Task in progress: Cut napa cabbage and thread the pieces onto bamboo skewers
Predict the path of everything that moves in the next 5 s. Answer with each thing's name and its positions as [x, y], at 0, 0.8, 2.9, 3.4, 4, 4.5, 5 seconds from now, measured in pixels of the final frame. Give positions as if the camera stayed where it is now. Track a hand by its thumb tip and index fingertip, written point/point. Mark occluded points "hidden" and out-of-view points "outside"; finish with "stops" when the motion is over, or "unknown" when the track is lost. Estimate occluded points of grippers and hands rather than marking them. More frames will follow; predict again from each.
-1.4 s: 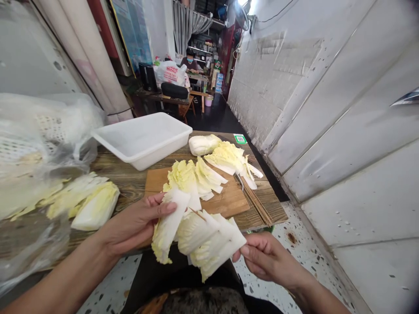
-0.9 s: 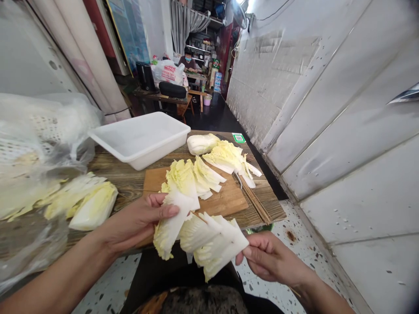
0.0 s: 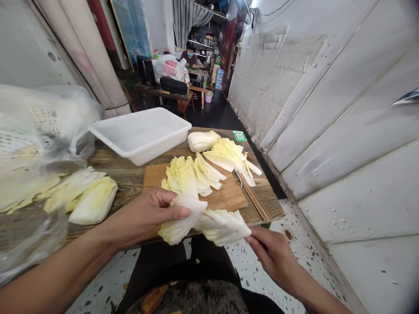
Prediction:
bamboo skewer loaded with cabbage pieces: [211, 222] [210, 233] [211, 222] [179, 206] [170, 204] [167, 196] [168, 189]
left hand: [193, 214]/[194, 217] [195, 226]/[198, 226] unknown
right hand: [247, 239]/[241, 244] [242, 253]/[247, 268] [241, 234]/[237, 247] [207, 234]/[202, 222] [188, 229]/[184, 239] [175, 224]/[171, 231] [178, 221]/[172, 225]

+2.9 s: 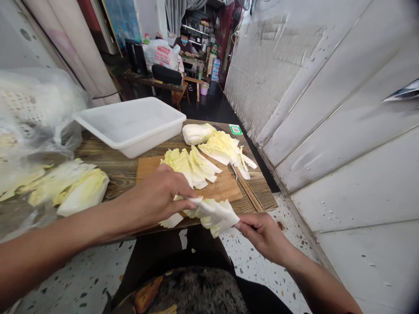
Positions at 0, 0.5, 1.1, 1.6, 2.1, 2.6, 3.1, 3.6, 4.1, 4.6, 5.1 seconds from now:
bamboo skewer loaded with cabbage pieces: [206, 212] [174, 198] [165, 196] [162, 188] [163, 181] [169, 178] [170, 178] [172, 181] [172, 179] [167, 179] [163, 165]
right hand: [235, 223]/[232, 235] [202, 224]/[198, 212] [184, 220]/[180, 229] [170, 216]/[167, 222] [173, 212]/[168, 217] [163, 208]/[158, 218] [168, 209]/[161, 220] [172, 206]/[170, 219] [172, 208]/[174, 219] [174, 213]/[170, 220] [212, 182]/[203, 188]

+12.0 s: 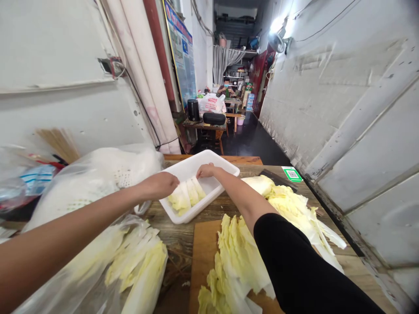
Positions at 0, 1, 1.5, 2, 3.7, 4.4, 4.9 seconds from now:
left hand: [178, 189]/[181, 187] [172, 179]/[177, 176] [181, 188]/[184, 185] outside unknown

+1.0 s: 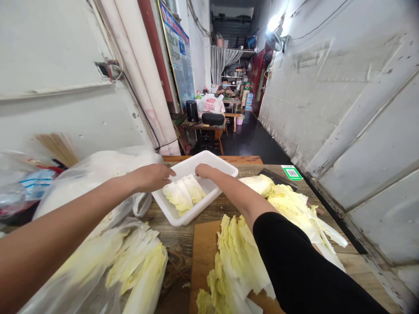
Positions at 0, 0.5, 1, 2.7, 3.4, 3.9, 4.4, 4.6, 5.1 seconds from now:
left hand: [171, 180]/[175, 176] [179, 189]/[182, 185] outside unknown

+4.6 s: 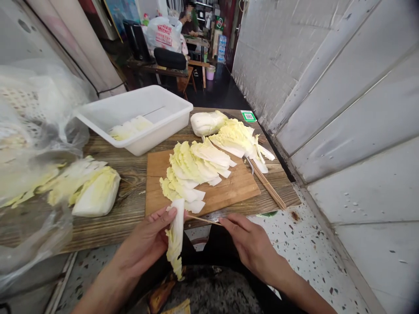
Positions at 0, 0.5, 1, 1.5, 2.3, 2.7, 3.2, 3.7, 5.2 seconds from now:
thin bamboo skewer: [224, 225] [290, 260] [217, 223] [225, 244] [229, 214] [231, 215] [246, 249] [236, 275] [222, 286]
long napa cabbage leaf piece: [175, 236] [177, 232] [177, 220] [187, 221] [187, 225] [188, 226] [197, 247] [197, 253] [197, 261]
left hand: [181, 212]/[180, 212] [182, 206]/[181, 206] [180, 195]/[189, 189] [194, 202]/[194, 197] [190, 207]/[192, 204] [193, 210]/[195, 206] [199, 248]/[204, 243] [164, 289]/[197, 273] [162, 303]/[197, 283]
right hand: [234, 233]/[216, 220] [275, 226]/[263, 215] [216, 225]/[225, 231] [200, 216]/[197, 219] [237, 218]/[224, 209] [238, 220]/[225, 212] [254, 257]/[235, 244] [246, 280]/[229, 270] [233, 299]/[216, 279]

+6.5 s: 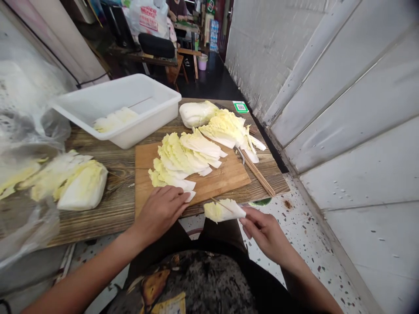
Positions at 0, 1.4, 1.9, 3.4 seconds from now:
thin bamboo skewer: [234, 215] [216, 209] [215, 212] [220, 219]
long napa cabbage leaf piece: [224, 210] [206, 216] [207, 218] [217, 225]
short napa cabbage leaf piece: [174, 188] [166, 208] [167, 209] [182, 214]
left hand: [186, 203]/[190, 197] [177, 195]/[180, 200] [179, 199]/[180, 206] [182, 212]/[189, 206]
right hand: [242, 218]/[235, 218] [224, 212]/[222, 225] [225, 214]/[227, 229] [235, 223]/[242, 239]

